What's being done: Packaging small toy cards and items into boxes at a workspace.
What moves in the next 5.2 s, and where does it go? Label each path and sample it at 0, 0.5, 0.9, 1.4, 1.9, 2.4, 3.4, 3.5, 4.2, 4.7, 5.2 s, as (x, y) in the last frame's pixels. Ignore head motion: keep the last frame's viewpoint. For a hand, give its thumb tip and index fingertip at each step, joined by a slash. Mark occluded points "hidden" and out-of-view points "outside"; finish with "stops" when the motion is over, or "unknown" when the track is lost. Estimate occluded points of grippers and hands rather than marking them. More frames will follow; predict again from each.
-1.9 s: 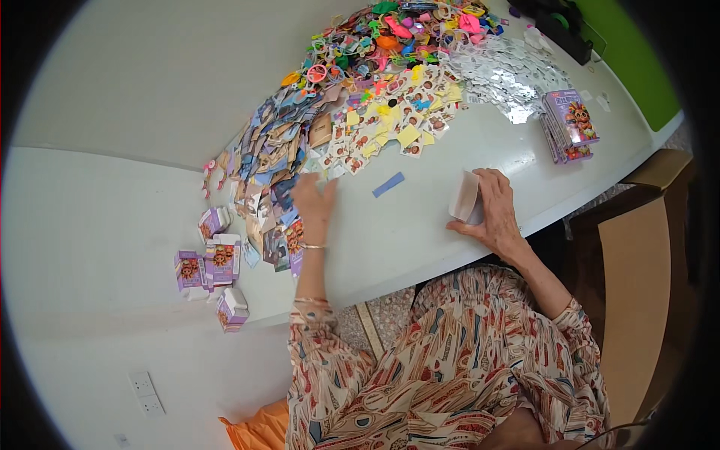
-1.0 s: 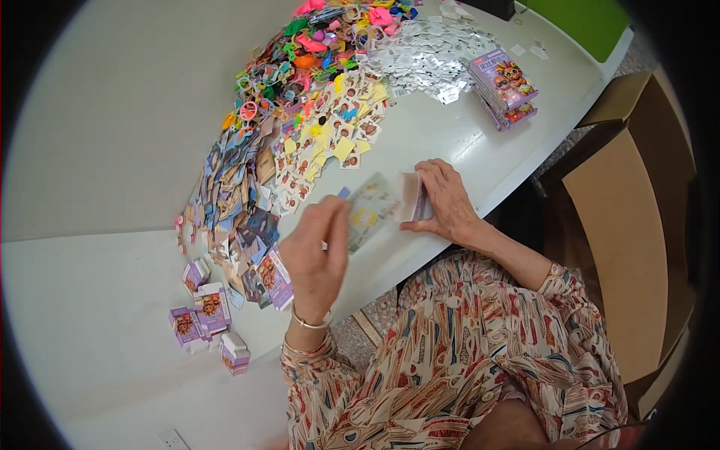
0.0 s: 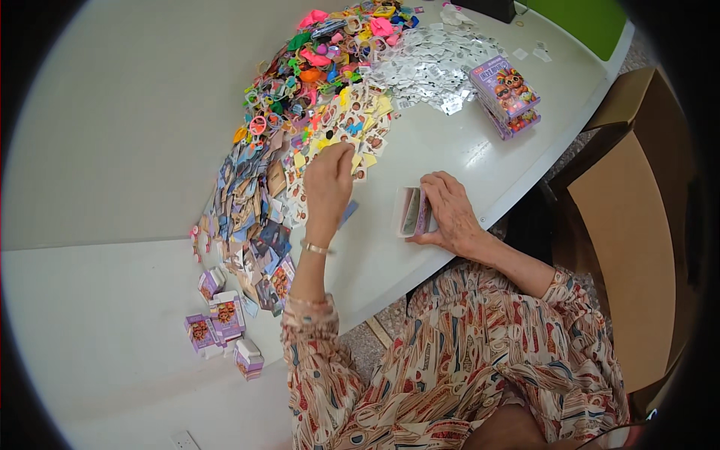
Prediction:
purple toy box: (416, 213) (413, 215) (410, 215) (415, 215) (416, 215) (413, 213) (440, 162) (440, 161) (424, 172) stops
yellow-backed sticker: hidden hidden (379, 197) (407, 213) (407, 212) (395, 207) (357, 238) stops
left hand: (357, 158)/(350, 149) (361, 142)/(358, 138) (363, 192)/(366, 187) (391, 212)/(391, 204) (397, 217)/(394, 208) (381, 208)/(379, 207) (289, 228)/(278, 225) (294, 220)/(286, 217) (403, 101)/(402, 101) (383, 126)/(388, 130) (400, 171)/(399, 166)
right hand: (417, 238)/(421, 187) (413, 240)/(417, 187) (412, 241)/(418, 189) (414, 241)/(420, 189) (413, 240)/(420, 188) (414, 239)/(417, 186) (427, 186)/(446, 142) (428, 189)/(448, 146) (420, 201)/(438, 153) stops

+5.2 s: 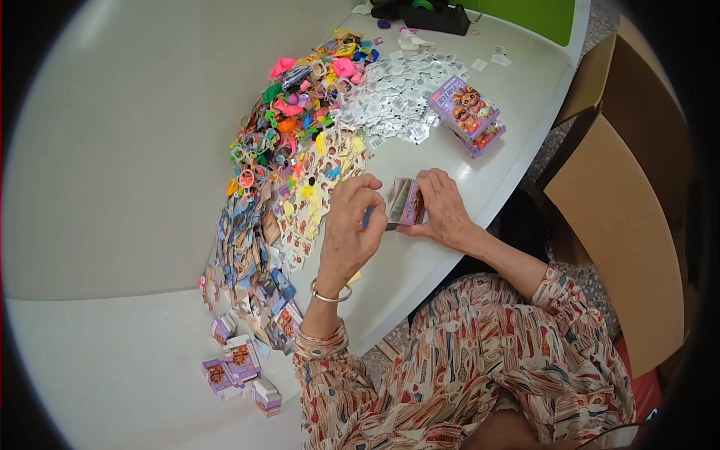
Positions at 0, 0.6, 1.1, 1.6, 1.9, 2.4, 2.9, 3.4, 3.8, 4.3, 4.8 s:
orange and blue plastic trinkets: hidden hidden hidden hidden hidden hidden hidden (311, 191) (318, 184) (362, 196) (395, 204)
left hand: (377, 209)/(375, 205) (380, 213)/(376, 211) (330, 173)/(317, 166) (331, 174)/(324, 171) (285, 174)/(284, 177) (283, 179)/(284, 184) (281, 172)/(281, 177) (299, 191)/(301, 187) (302, 183)/(305, 174) (339, 190)/(346, 181) (387, 209)/(388, 197)

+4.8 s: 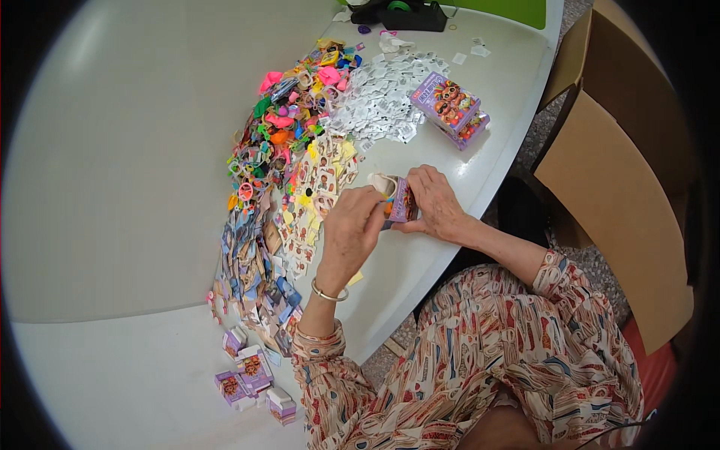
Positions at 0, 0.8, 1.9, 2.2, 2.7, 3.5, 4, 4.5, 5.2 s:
left hand: (380, 207)/(379, 196) (381, 208)/(380, 197) (403, 225)/(388, 208) (398, 221)/(387, 204) (398, 222)/(389, 203) (407, 212)/(403, 187) (385, 203)/(382, 183) (404, 215)/(395, 188) (393, 223)/(379, 202)
right hand: (400, 228)/(408, 182) (400, 226)/(409, 183) (408, 228)/(394, 177) (409, 228)/(396, 179) (403, 231)/(397, 178) (404, 226)/(400, 174) (403, 229)/(396, 176) (406, 227)/(397, 176) (406, 229)/(395, 169)

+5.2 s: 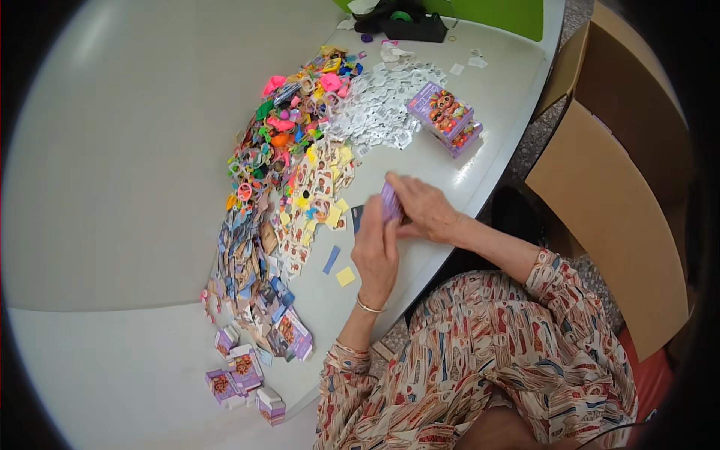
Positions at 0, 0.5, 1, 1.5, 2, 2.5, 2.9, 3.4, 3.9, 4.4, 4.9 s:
purple toy box: (390, 204) (413, 154) stops
purple toy box: (292, 334) (292, 334) (292, 334) (291, 329) (280, 323) (336, 255) (370, 237) (389, 246) (400, 252) stops
dark picture card: (358, 219) (371, 216) (367, 219) (349, 237) (355, 232) stops
left hand: (388, 224)/(375, 202) (375, 232)/(358, 218) (327, 236)/(311, 228) (293, 319)/(282, 325) (315, 326)/(282, 324) (370, 279)/(331, 262) (371, 270)/(343, 248) (387, 263)/(372, 238) (405, 272)/(390, 232) (379, 252)/(378, 235) (384, 259)/(382, 240)
right hand: (400, 231)/(392, 171) (393, 234)/(386, 195) (395, 233)/(387, 210) (391, 253)/(380, 228) (388, 276)/(377, 255) (355, 268)/(357, 243) (376, 260)/(385, 217) (399, 267)/(397, 238) (418, 280)/(415, 247) (412, 274)/(415, 240) (415, 277)/(415, 241)

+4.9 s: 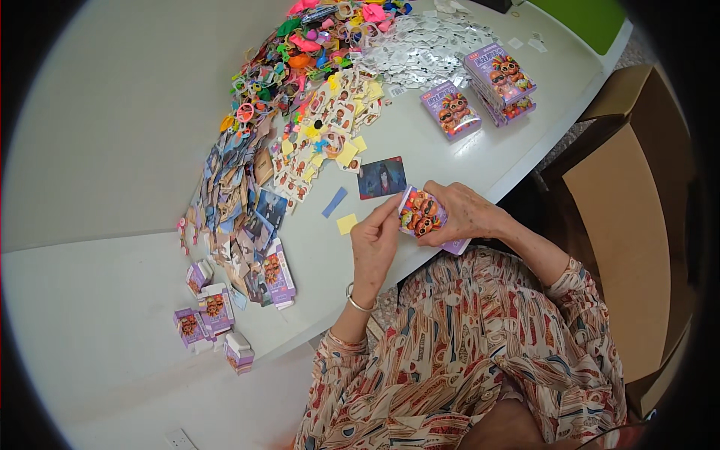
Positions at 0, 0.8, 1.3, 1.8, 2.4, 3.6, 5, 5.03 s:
purple toy box: (424, 215) (447, 216) (447, 192) (438, 192) (415, 197) (439, 176) stops
dark picture card: (381, 178) (381, 178) (381, 178) (381, 178) (381, 178) (383, 179) (436, 150) (436, 150)
blue paper strip: (334, 201) (334, 201) (342, 207) (356, 214) hidden hidden hidden hidden
left hand: (396, 216)/(397, 195) (416, 210)/(420, 196) (352, 227)/(333, 206) (353, 219)/(344, 215) (386, 196)/(389, 189) (397, 186)/(354, 176) (391, 97)/(383, 89) (397, 97)/(388, 90)
right hand: (427, 244)/(433, 204) (436, 253)/(433, 172) (435, 221)/(442, 173) (434, 221)/(446, 162) (425, 222)/(425, 169) (428, 201)/(455, 153) (413, 202)/(439, 153) (415, 201)/(441, 152)

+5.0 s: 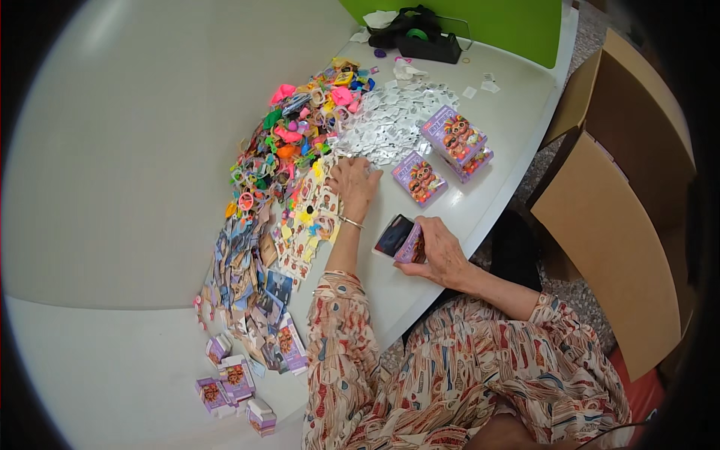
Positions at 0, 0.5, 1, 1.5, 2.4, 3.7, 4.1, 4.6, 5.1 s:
purple toy box: (409, 245) (407, 246) (406, 243) (409, 242) (404, 239) (403, 235) (404, 237) (403, 231) (408, 233)
small pink trinket: hidden hidden hidden (343, 127) hidden (389, 231) hidden hidden hidden
left hand: (375, 172)/(367, 167) (356, 147)/(352, 145) (361, 147)/(358, 137) (355, 143)/(353, 141) (383, 236)/(385, 226) (379, 241)/(373, 224) (382, 245)/(384, 236) (399, 250)/(394, 227) (400, 244)/(394, 230)
right hand: (402, 266)/(417, 219) (401, 267)/(414, 222) (400, 263)/(415, 218) (402, 264)/(418, 217) (397, 260)/(410, 216) (396, 257)/(412, 201) (403, 258)/(404, 209) (404, 257)/(408, 200) (407, 260)/(409, 204)

